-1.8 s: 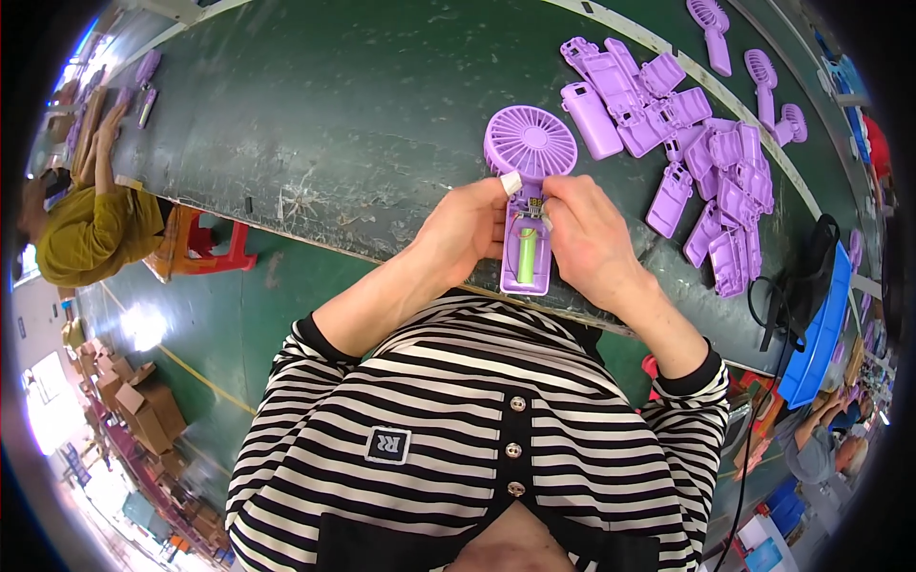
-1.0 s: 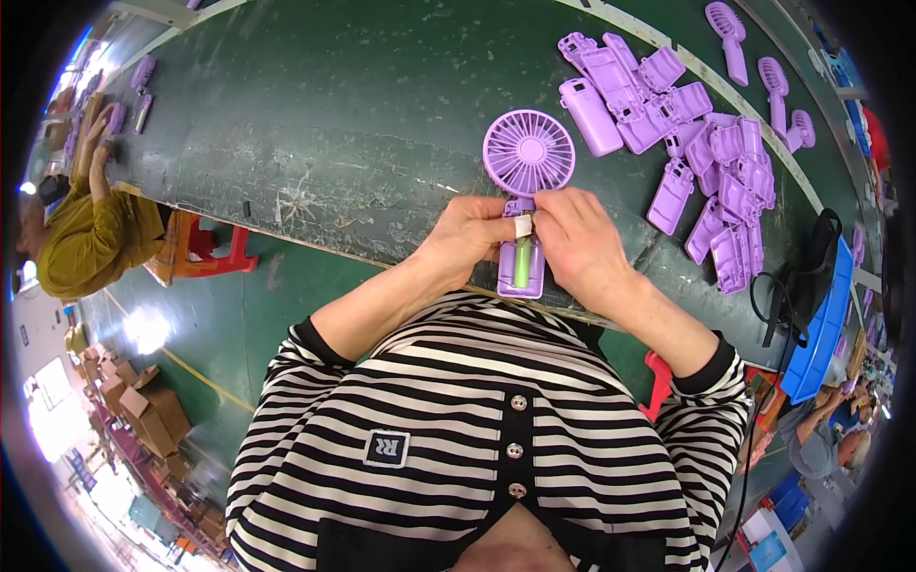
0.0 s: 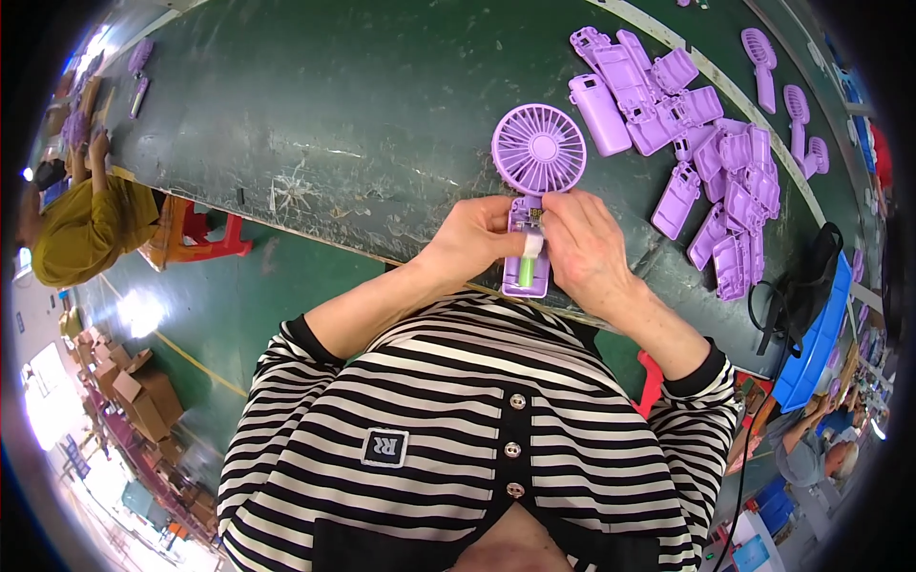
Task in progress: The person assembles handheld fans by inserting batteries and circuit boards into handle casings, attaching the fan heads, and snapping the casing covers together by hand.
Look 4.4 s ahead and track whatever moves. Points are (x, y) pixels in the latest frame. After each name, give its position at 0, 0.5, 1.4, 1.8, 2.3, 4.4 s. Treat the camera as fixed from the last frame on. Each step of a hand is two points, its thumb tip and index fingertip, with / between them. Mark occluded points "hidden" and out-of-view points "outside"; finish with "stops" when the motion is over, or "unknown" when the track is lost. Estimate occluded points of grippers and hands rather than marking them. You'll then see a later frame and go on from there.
purple handheld fan with green battery: (532, 194) (538, 201) (541, 200) (545, 195) (543, 187) (490, 40)
purple fan head with wired open handle: hidden outside outside outside outside (772, 63)
left hand: (531, 235)/(538, 220) (538, 251)/(548, 224) (547, 227)/(550, 222) (542, 217)/(545, 215) (546, 199)/(546, 207) (500, 53)/(506, 48)
right hand: (549, 241)/(549, 219) (559, 239)/(557, 222) (558, 234)/(553, 219) (555, 227)/(555, 214) (564, 219)/(561, 215) (770, 69)/(773, 71)

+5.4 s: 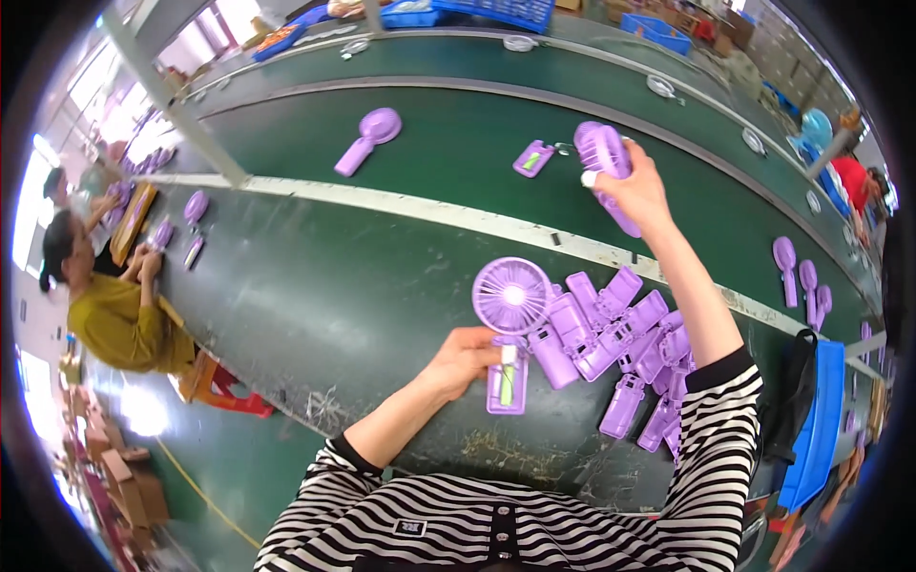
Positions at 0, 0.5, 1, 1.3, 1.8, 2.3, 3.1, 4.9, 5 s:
purple handheld fan with green battery: (510, 335) (512, 418) (491, 398) (463, 369) (468, 450) (470, 473) (466, 489) (441, 479) (445, 477)
purple fan head with wired open handle: (613, 160) (347, 292) (346, 301) stops
purple fan head with wired open handle: (591, 146) (358, 229) (357, 237) (350, 243) stops
left hand: (510, 354)/(519, 347) (509, 433)/(520, 427) (485, 408)/(496, 401) (432, 388)/(440, 380) (469, 463)/(480, 456) (473, 485)/(479, 470) (468, 500)/(476, 493) (441, 492)/(451, 483) (443, 490)/(453, 482)
right hand: (587, 182)/(615, 143) (367, 318)/(350, 271) (369, 332)/(370, 293) (389, 460)/(389, 422) (515, 497)/(516, 483) (506, 511)/(505, 491) (485, 528)/(464, 527) (469, 529)/(447, 519) (468, 527)/(449, 516)

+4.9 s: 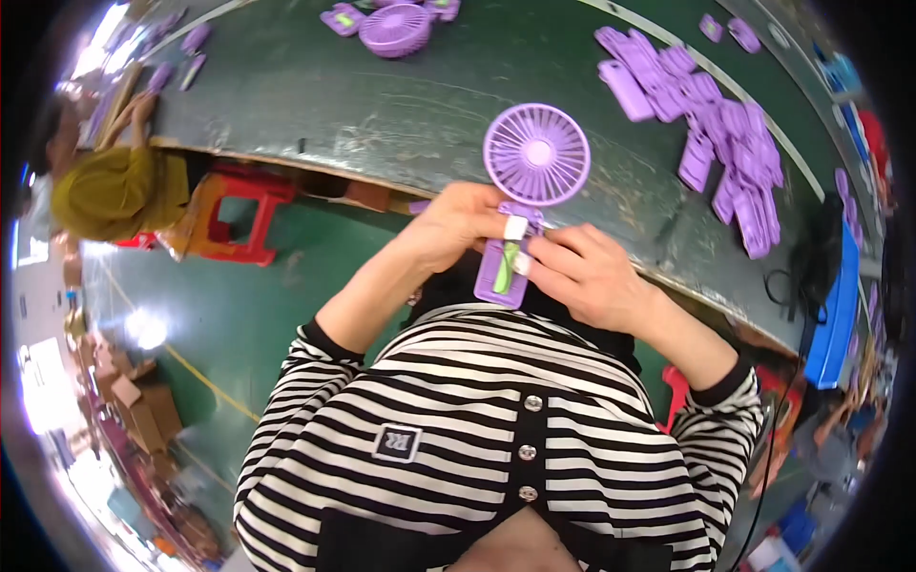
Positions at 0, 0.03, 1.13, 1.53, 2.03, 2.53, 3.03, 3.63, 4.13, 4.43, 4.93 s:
purple handheld fan with green battery: (522, 204) (529, 201) (549, 121) (553, 116) (563, 118) (570, 119) (569, 107) (572, 108) (563, 100) (562, 96) (567, 119)
purple handle casing cover: (643, 69) (643, 69) (644, 75) (647, 65) (628, 176) (637, 181) stops
left hand: (522, 224)/(530, 220) (526, 220)/(534, 217) (553, 126)/(559, 135) (557, 118)/(562, 130) (566, 122)/(573, 128) (577, 126)/(581, 125) (571, 116)/(577, 119) (579, 117)/(582, 120) (567, 122)/(568, 114) (565, 113)/(566, 100) (570, 136)/(570, 122)
right hand: (554, 287)/(531, 264) (553, 283)/(534, 260) (632, 77)/(643, 55) (651, 74)/(653, 45) (618, 166)/(646, 133) (573, 153)/(605, 122) (596, 158)/(602, 131) (591, 156)/(595, 130) (578, 141)/(582, 129) (579, 133)/(595, 115) (561, 144)/(578, 119)

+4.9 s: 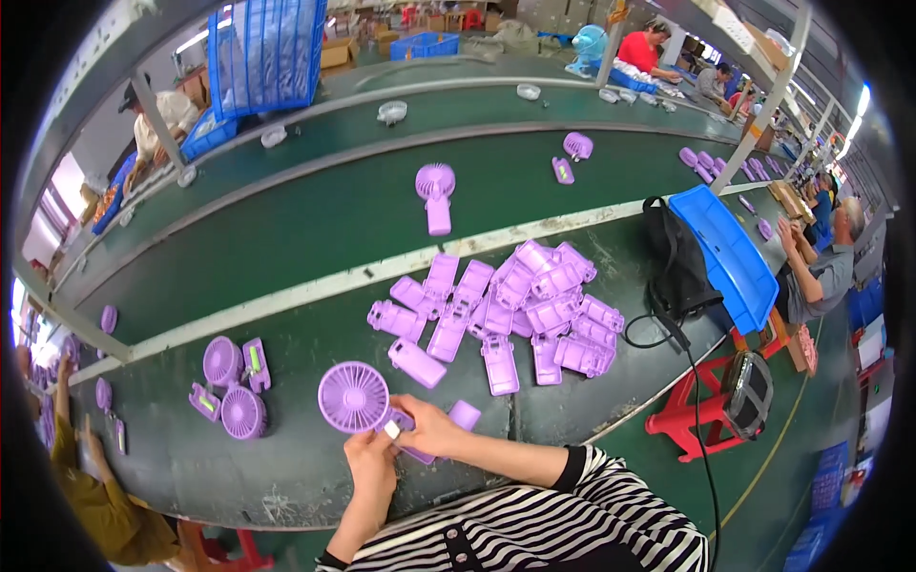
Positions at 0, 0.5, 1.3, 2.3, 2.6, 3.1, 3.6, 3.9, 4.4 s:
purple handle casing cover: (459, 420) (455, 418) (464, 417) (421, 438) stops
left hand: (389, 430)/(384, 416) (388, 424)/(398, 421) (392, 421)/(409, 421) (371, 412)/(402, 413) (382, 413)/(405, 416) (388, 418)/(400, 411) (390, 424)/(399, 410) (392, 421)/(404, 415) (394, 418)/(409, 418)
right hand: (389, 438)/(390, 400) (492, 418)/(476, 400) (470, 441)/(461, 403) (429, 454)/(418, 422) (428, 454)/(417, 425) (419, 451)/(425, 421) (416, 453)/(427, 443) (418, 451)/(431, 445) (422, 452)/(414, 419)

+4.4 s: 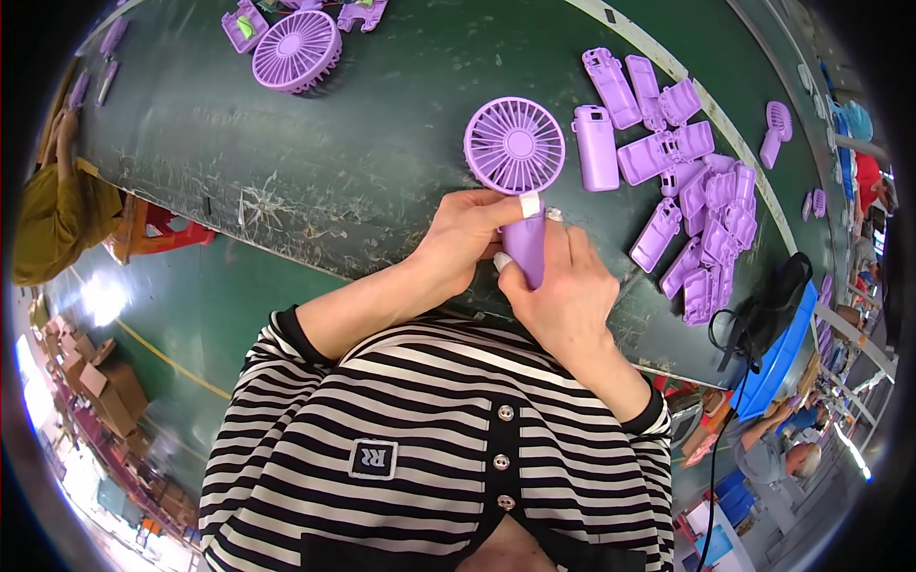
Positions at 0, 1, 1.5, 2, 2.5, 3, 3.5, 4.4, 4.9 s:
purple handheld fan with green battery: (521, 193) (520, 195) (518, 196) (507, 192) (505, 202) (520, 202) (527, 194) (506, 219) (539, 304)
purple handle casing cover: (524, 243) (524, 240) (522, 248) (521, 250) (518, 259) (535, 256) (538, 252) (521, 279) (520, 349)
left hand: (526, 198)/(532, 207) (513, 170)/(534, 202) (531, 201)/(528, 211) (516, 199)/(521, 207) (518, 212)/(524, 213) (533, 212)/(540, 212) (535, 208)/(544, 205) (517, 269)/(539, 224) (509, 372)/(540, 324)
right hand: (517, 262)/(547, 220) (523, 256)/(546, 214) (513, 263)/(547, 218) (517, 259)/(498, 274) (495, 281)/(491, 285) (500, 258)/(501, 249) (501, 256)/(503, 245) (550, 241)/(544, 257) (599, 205)/(564, 215)

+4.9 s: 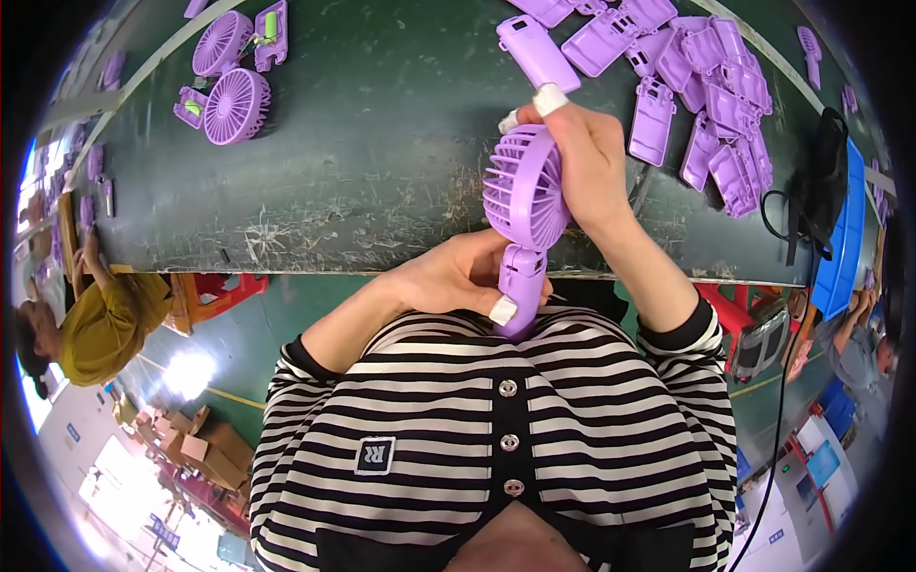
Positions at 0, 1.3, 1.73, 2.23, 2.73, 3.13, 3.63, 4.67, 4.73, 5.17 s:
purple handheld fan with green battery: (525, 236) (458, 130) (442, 133) (446, 133) (449, 135) (449, 136) (458, 134) (473, 133) stops
purple handle casing cover: (524, 290) (554, 137) (576, 153) (576, 153) (576, 153) (554, 142) (566, 151) (488, 188) stops
left hand: (518, 319)/(548, 258) (471, 179)/(486, 143) (427, 164)/(452, 145) (446, 160)/(460, 148) (448, 157)/(461, 151) (443, 154)/(457, 149) (462, 157)/(476, 148) (436, 116)/(486, 132) stops
right hand: (542, 106)/(517, 134) (533, 151)/(568, 116) (499, 157)/(492, 133) (484, 158)/(473, 143) (485, 157)/(472, 144) (549, 177)/(551, 142) (582, 194)/(599, 149) (512, 223)/(518, 166) (507, 224)/(517, 162) (507, 215)/(511, 162)

